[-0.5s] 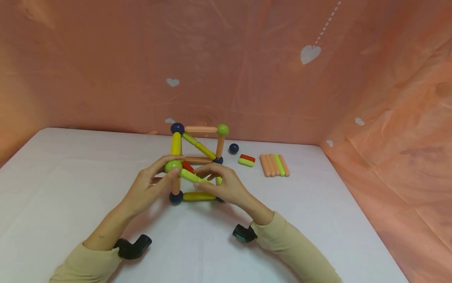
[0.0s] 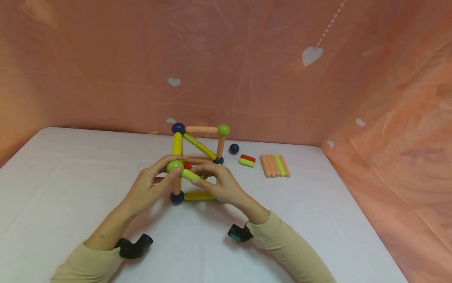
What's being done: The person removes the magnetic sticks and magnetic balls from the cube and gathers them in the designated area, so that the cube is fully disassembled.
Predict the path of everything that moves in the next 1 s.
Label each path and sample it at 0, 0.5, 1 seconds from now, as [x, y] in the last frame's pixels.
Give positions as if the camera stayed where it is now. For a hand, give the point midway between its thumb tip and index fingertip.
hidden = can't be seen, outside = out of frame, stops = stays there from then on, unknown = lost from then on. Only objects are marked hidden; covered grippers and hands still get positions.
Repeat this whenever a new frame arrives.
short lime magnetic stick: [191, 175] [199, 177] [205, 166]
right hand: [188, 178] [194, 180] [203, 168]

